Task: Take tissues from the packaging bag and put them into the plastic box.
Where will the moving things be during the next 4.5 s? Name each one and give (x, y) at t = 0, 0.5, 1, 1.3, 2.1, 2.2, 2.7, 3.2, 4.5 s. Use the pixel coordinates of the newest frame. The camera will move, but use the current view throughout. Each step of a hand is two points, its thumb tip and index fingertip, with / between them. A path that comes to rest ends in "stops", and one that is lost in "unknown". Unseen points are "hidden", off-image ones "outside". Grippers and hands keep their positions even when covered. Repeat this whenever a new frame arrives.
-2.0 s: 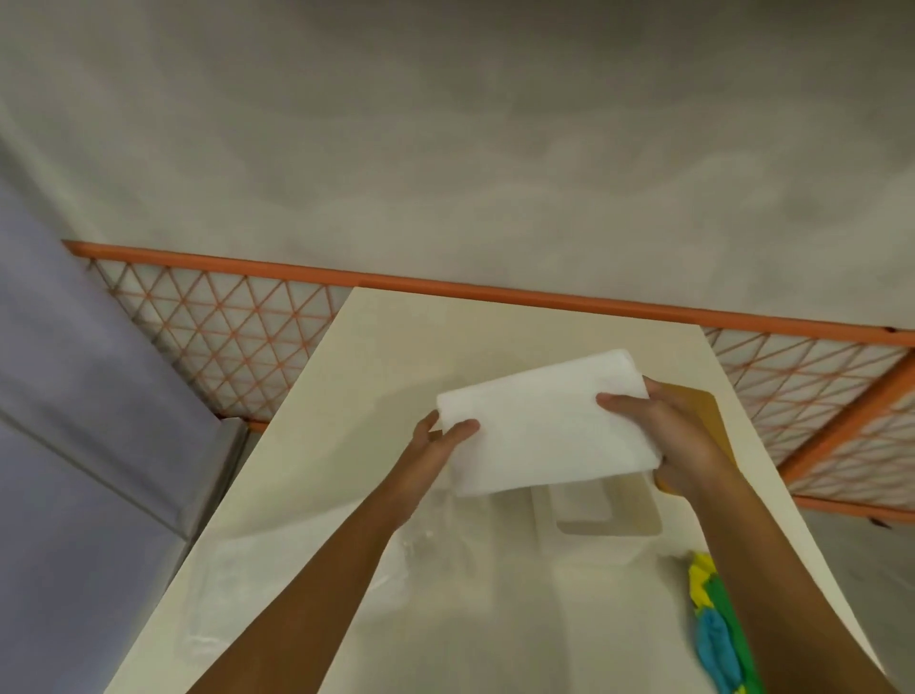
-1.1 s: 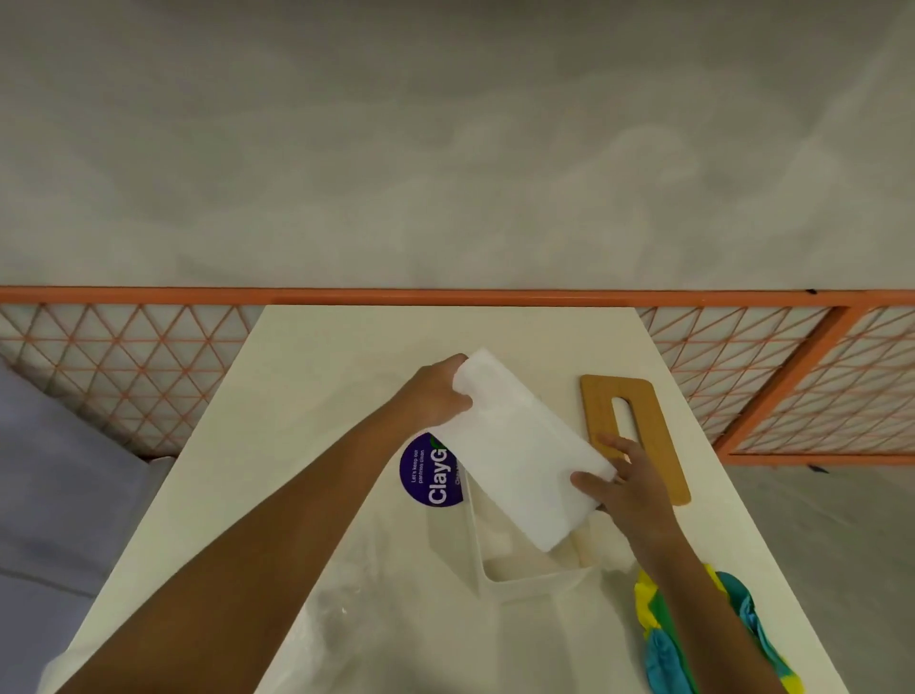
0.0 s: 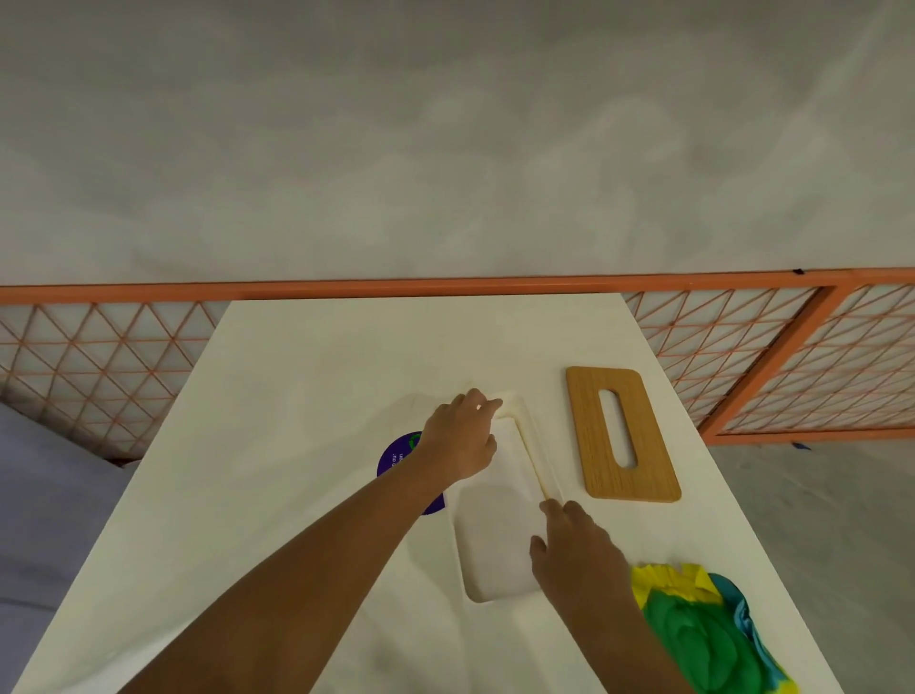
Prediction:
stack of white tissues: hidden hidden hidden hidden (227, 665) (246, 654) (254, 645) (274, 614) (407, 516)
clear plastic tissue packaging bag: (242, 680) (242, 680) (199, 691) (203, 687) (198, 688) (199, 691) (195, 693) outside outside
left hand: (493, 424)/(497, 390) (349, 475)/(354, 440) (214, 663)/(184, 593) outside/(164, 625) outside/(154, 622) outside/(156, 624) outside/(160, 624) outside/(161, 627) (318, 480)/(332, 459)
right hand: (537, 512)/(538, 482) (415, 529)/(414, 507) (331, 603)/(319, 594) (265, 630)/(273, 607) (285, 615)/(265, 601) (304, 612)/(297, 598) (292, 603)/(306, 586) (314, 576)/(324, 547) (439, 532)/(460, 506)

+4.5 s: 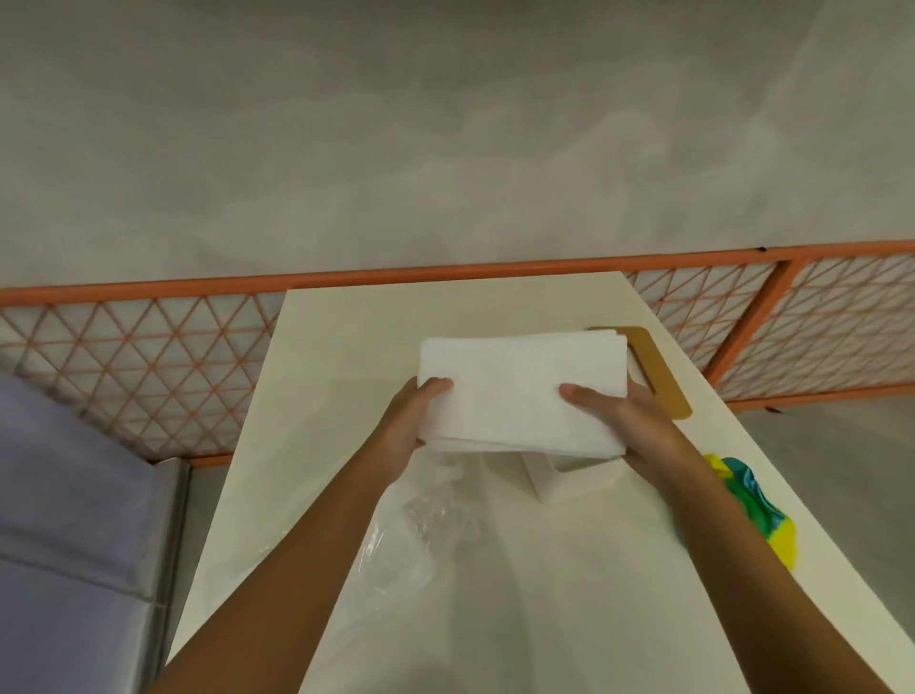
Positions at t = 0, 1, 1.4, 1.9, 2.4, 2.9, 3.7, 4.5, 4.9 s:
stack of white tissues: (523, 393) (574, 379) (572, 402) (558, 414) stops
clear plastic tissue packaging bag: (365, 561) (365, 561) (365, 561) (365, 561) (365, 561) (353, 563) (366, 531) (370, 522) (367, 522)
left hand: (447, 382)/(447, 374) (515, 363)/(495, 350) (529, 355)/(517, 332) (523, 370)/(516, 346) (469, 388)/(457, 365) (379, 530)/(341, 475) (406, 562)/(365, 468) (398, 549)/(363, 459) (394, 553)/(360, 458)
right hand: (559, 388)/(567, 375) (611, 385)/(597, 376) (595, 403)/(588, 386) (579, 413)/(577, 388) (542, 425)/(528, 420) (448, 493)/(438, 484) (415, 489)/(423, 478) (432, 463)/(424, 468) (436, 462)/(423, 451)

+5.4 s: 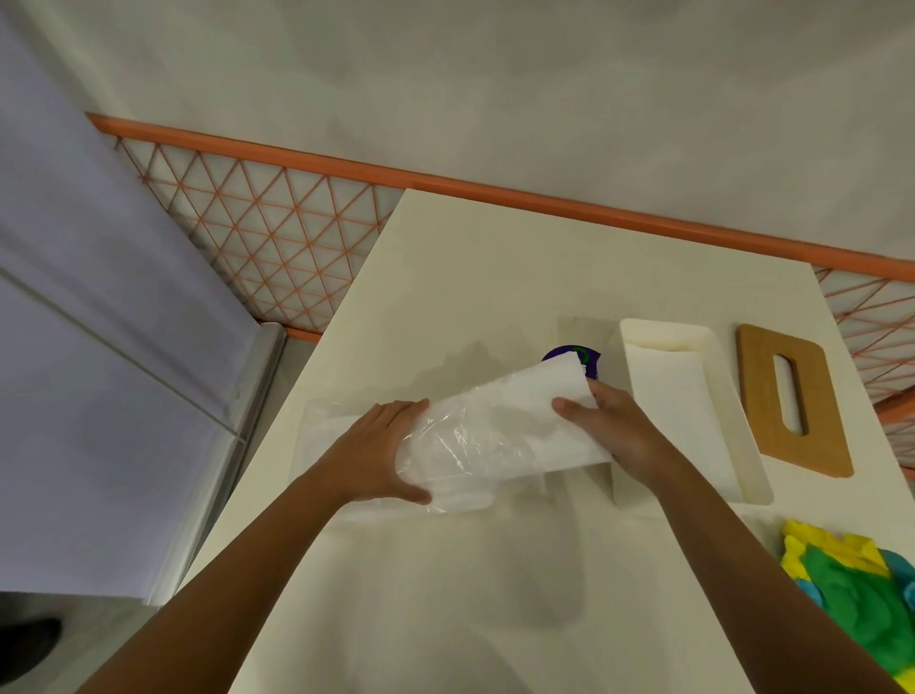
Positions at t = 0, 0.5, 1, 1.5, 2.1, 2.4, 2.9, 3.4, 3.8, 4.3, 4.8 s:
stack of white tissues: (515, 426) (637, 389) (688, 346) (700, 373) (683, 414) (670, 420) (681, 427) stops
clear plastic tissue packaging bag: (422, 461) (446, 469) (446, 469) (446, 469) (446, 469) (446, 469) (446, 469) (446, 469) (414, 456) (423, 453) (425, 440)
left hand: (437, 498)/(428, 395) (510, 378)/(476, 339) (607, 332)/(595, 325) (612, 305)/(621, 286) (666, 337)/(679, 317) (661, 345)/(675, 325) (652, 335)/(661, 311) (490, 377)/(487, 352) (454, 497)/(424, 398) (452, 498)/(433, 393) (456, 480)/(439, 380)
right hand: (554, 399)/(547, 385) (684, 354)/(682, 337) (755, 338)/(752, 325) (771, 366)/(781, 352) (733, 425)/(730, 400) (713, 428)/(716, 407) (703, 395)/(702, 375) (554, 413)/(542, 401) (501, 447)/(489, 445) (478, 430)/(488, 420) (479, 422)/(488, 411)

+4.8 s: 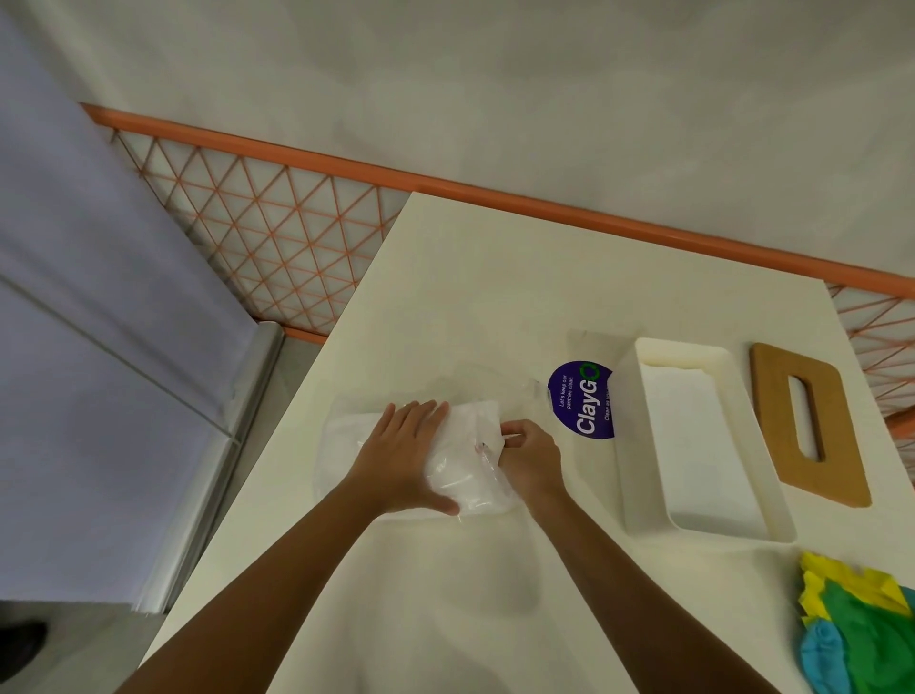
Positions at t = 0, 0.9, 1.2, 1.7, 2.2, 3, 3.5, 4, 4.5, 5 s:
stack of white tissues: hidden (478, 443) (513, 433) (590, 427) (758, 388) (732, 428) (699, 444) (705, 456) stops
clear plastic tissue packaging bag: (429, 458) (434, 454) (431, 455) (438, 458) (466, 470) (466, 470) (466, 470) (466, 470) (466, 470) (429, 454)
left hand: (462, 504)/(446, 397) (457, 496)/(443, 392) (454, 500)/(438, 397) (488, 479)/(452, 380) (632, 355)/(593, 329) (661, 336)/(689, 310) (670, 356)/(694, 339) (663, 359)/(675, 332) (533, 374)/(536, 343) (457, 506)/(444, 393)
right hand: (487, 442)/(496, 430) (512, 431)/(508, 423) (554, 411)/(553, 396) (650, 399)/(644, 381) (836, 382)/(833, 360) (774, 455)/(789, 438) (735, 474)/(737, 447) (747, 446)/(752, 422) (594, 413)/(583, 398) (511, 452)/(502, 456)

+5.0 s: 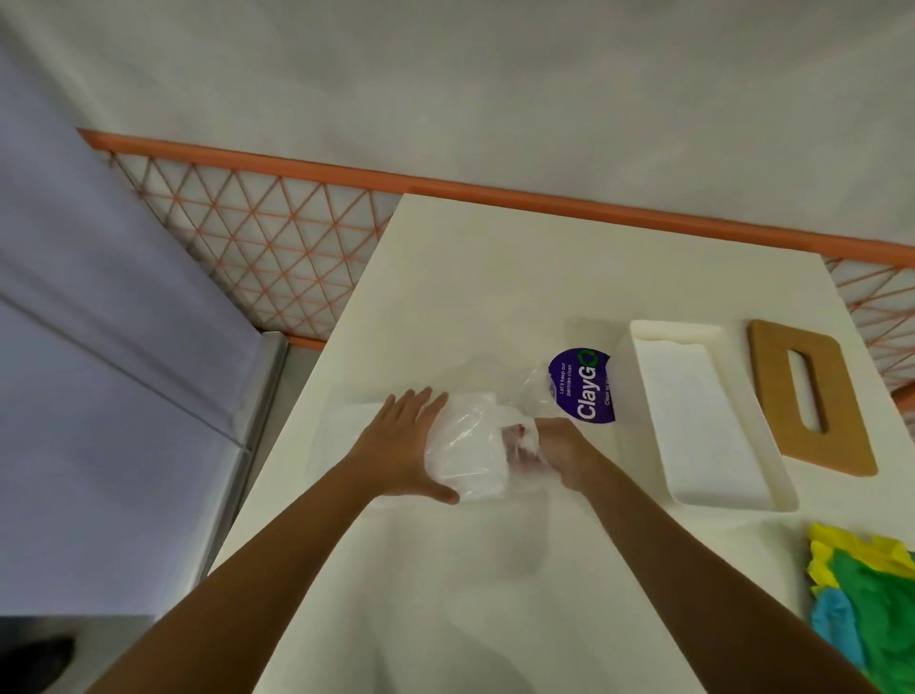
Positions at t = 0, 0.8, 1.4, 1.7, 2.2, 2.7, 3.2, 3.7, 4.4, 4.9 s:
stack of white tissues: hidden hidden (466, 435) (479, 429) (492, 424) (575, 419) (734, 384) (742, 376) (712, 405) (705, 418)
clear plastic tissue packaging bag: (432, 446) (431, 445) (431, 442) (430, 442) (430, 443) (436, 447) (454, 457) stops
left hand: (462, 496)/(443, 387) (463, 488)/(447, 388) (460, 486)/(440, 385) (458, 483)/(439, 382) (456, 489)/(436, 385) (482, 500)/(450, 381) (599, 351)/(556, 312) (646, 338)/(615, 296) (679, 324)/(694, 297) (659, 334)/(674, 319)
right hand: (512, 440)/(504, 444) (481, 426)/(496, 410) (514, 426)/(517, 429) (526, 406)/(532, 402) (527, 409)/(524, 401) (626, 394)/(620, 380) (796, 372)/(807, 363) (780, 390)/(784, 374) (744, 446)/(758, 415) (742, 452)/(759, 425)

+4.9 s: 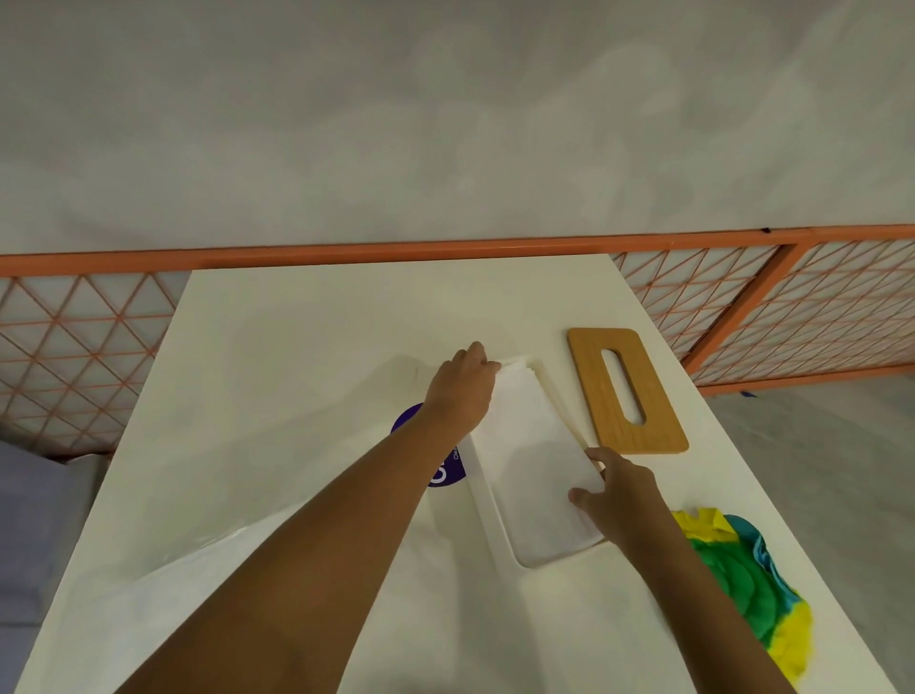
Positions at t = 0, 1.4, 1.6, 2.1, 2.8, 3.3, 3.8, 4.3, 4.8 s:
stack of white tissues: (532, 464) (531, 493) stops
stack of white tissues: hidden hidden hidden (280, 575) (309, 554) (328, 541) (400, 481) (488, 395) (522, 406)
clear plastic tissue packaging bag: (207, 572) (259, 592) (258, 590) (259, 583) (266, 578) (269, 574) (256, 594) (287, 581) (287, 581)
left hand: (480, 379)/(492, 358) (296, 649)/(255, 518) (299, 643)/(257, 517) (290, 638)/(243, 512) (287, 641)/(243, 515) (285, 648)/(243, 520) (293, 582)/(246, 482) (388, 409)/(373, 400) (425, 367)/(425, 326)
right hand: (573, 484)/(583, 447) (342, 536)/(339, 523) (325, 544)/(336, 512) (321, 519)/(322, 526) (341, 521)/(333, 514) (360, 522)/(357, 492) (440, 449)/(438, 420) (544, 389)/(550, 368) (589, 430)/(592, 403)

